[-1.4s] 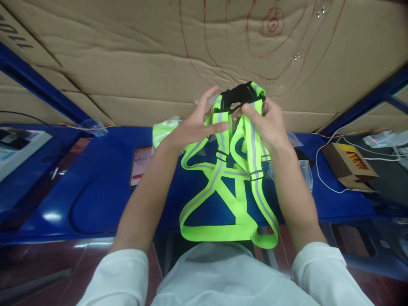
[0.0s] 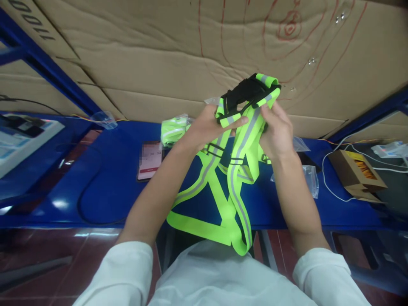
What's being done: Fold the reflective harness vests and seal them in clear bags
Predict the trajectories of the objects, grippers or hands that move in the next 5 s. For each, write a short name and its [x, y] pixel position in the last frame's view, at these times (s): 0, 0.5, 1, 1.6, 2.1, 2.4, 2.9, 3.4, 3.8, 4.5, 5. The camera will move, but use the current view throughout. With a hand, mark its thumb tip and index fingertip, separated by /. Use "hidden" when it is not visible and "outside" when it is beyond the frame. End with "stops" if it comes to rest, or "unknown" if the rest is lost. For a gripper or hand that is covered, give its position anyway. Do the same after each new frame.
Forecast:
neon reflective harness vest: [229, 162] [225, 168] [230, 166] [234, 174] [236, 174] [237, 176] [236, 171] [229, 174] [234, 173] stops
left hand: [255, 120]/[245, 116] [249, 129]/[246, 113] [253, 139]/[252, 127] [257, 150]/[255, 139] [264, 146]/[262, 132] [262, 162]/[263, 153] [260, 156]/[258, 151] [250, 161]/[251, 149] [260, 134]/[258, 123] [258, 139]/[257, 124] [261, 153]/[260, 139]
right hand: [259, 101]/[244, 100] [243, 117]/[247, 82] [251, 109]/[255, 125] [259, 115]/[259, 113] [265, 110]/[258, 107] [289, 91]/[275, 107] [261, 113]/[261, 116] [250, 119]/[250, 114] [264, 116]/[250, 110] [250, 120]/[244, 105] [257, 117]/[246, 123]

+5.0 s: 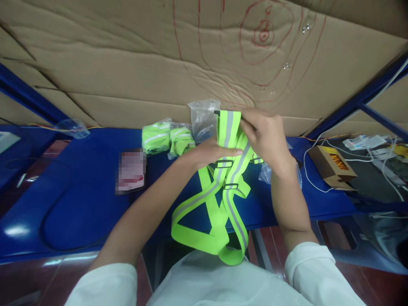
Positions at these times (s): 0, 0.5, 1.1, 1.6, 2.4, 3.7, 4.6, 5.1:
neon reflective harness vest: [223, 178] [215, 184] [211, 179] [217, 175] [217, 171] [217, 172] [209, 178] [218, 167]
left hand: [246, 154]/[245, 140] [234, 175]/[241, 162] [231, 161]/[235, 152] [233, 142]/[234, 108] [220, 95]/[223, 129] [240, 146]/[236, 139] [229, 153]/[227, 140] [246, 155]/[244, 153]
right hand: [239, 119]/[229, 125] [233, 126]/[236, 135] [227, 123]/[213, 122] [244, 116]/[236, 111] [233, 112]/[240, 81] [235, 112]/[235, 126] [212, 144]/[210, 115] [244, 106]/[246, 122]

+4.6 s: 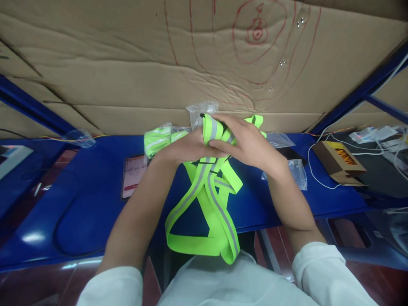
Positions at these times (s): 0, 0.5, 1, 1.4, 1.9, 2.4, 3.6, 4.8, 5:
neon reflective harness vest: [209, 180] [217, 169] [211, 176] [209, 174] [216, 175] [214, 176] [249, 122] [238, 143] [232, 147]
left hand: [227, 155]/[226, 141] [245, 156]/[243, 154] [242, 149]/[233, 162] [240, 147]/[239, 154] [236, 162]/[236, 164] [234, 155]/[233, 161] unknown
right hand: [210, 147]/[207, 117] [239, 107]/[243, 122] [224, 117]/[222, 123] [213, 132]/[215, 115] [228, 118]/[226, 126] [222, 115]/[224, 118] [259, 98]/[265, 95] [243, 111]/[237, 128] [227, 114]/[224, 131]

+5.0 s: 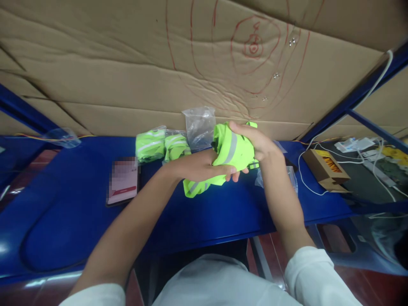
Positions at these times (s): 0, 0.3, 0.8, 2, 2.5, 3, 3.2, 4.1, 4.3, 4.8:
neon reflective harness vest: [228, 153] [217, 145] [224, 138] [223, 146] [213, 149] [225, 145] [225, 143] [233, 135] [234, 131] [224, 144]
left hand: [242, 170]/[239, 178] [236, 156]/[236, 160] [230, 151]/[233, 133] [236, 167]/[242, 162] [235, 156]/[236, 161] [230, 166]/[222, 169] [233, 155]/[229, 157] [223, 133]/[222, 137] [234, 149]/[228, 121] [238, 165]/[235, 160]
right hand: [225, 121]/[221, 137] [234, 113]/[221, 110] [234, 118]/[238, 100] [232, 116]/[232, 115] [223, 131]/[216, 116] [219, 146]/[222, 110] [222, 140]/[226, 104] [234, 135]/[241, 102] [231, 133]/[241, 101] [224, 138]/[218, 127]

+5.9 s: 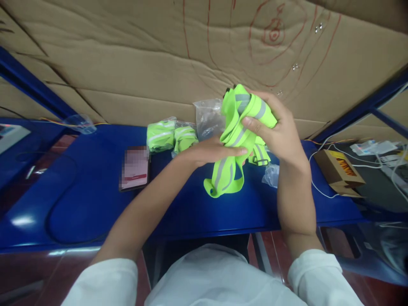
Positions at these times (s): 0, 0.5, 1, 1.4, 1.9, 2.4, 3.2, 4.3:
neon reflective harness vest: [241, 129] [238, 129] [241, 123] [233, 127] [244, 120] [249, 111] [261, 106] [242, 110]
left hand: [250, 156]/[249, 155] [235, 159]/[244, 160] [238, 153]/[238, 142] [239, 152]/[237, 146] [246, 157]/[244, 143] [243, 143]/[240, 120] [229, 123]/[220, 112] [250, 143]/[229, 93]
right hand: [242, 121]/[242, 100] [247, 105]/[227, 112] [251, 105]/[240, 104] [242, 118]/[234, 99] [236, 124]/[248, 90] [259, 100]/[250, 100] [272, 90]/[260, 98] [238, 109]/[244, 103]

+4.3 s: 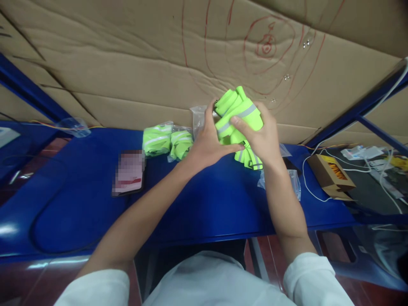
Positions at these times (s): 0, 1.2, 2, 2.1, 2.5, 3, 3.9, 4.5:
neon reflective harness vest: [237, 116] [226, 118] [227, 119] [232, 120] [239, 153] [234, 157] [242, 151] [238, 152]
clear plastic bag: [200, 121] [200, 121] [200, 121] [200, 121] [206, 124] [212, 115] [238, 105] [223, 122]
left hand: [245, 148]/[225, 100] [222, 110]/[225, 105] [223, 117]/[211, 95] [222, 115]/[216, 97] [204, 144]/[206, 136] [219, 145]/[222, 145] [233, 136]/[228, 124] [243, 148]/[241, 140]
right hand: [233, 116]/[239, 110] [231, 116]/[219, 108] [227, 117]/[223, 110] [232, 118]/[226, 117] [236, 151]/[237, 146] [232, 153]/[234, 145] [245, 147]/[243, 139] [241, 149]/[238, 146]

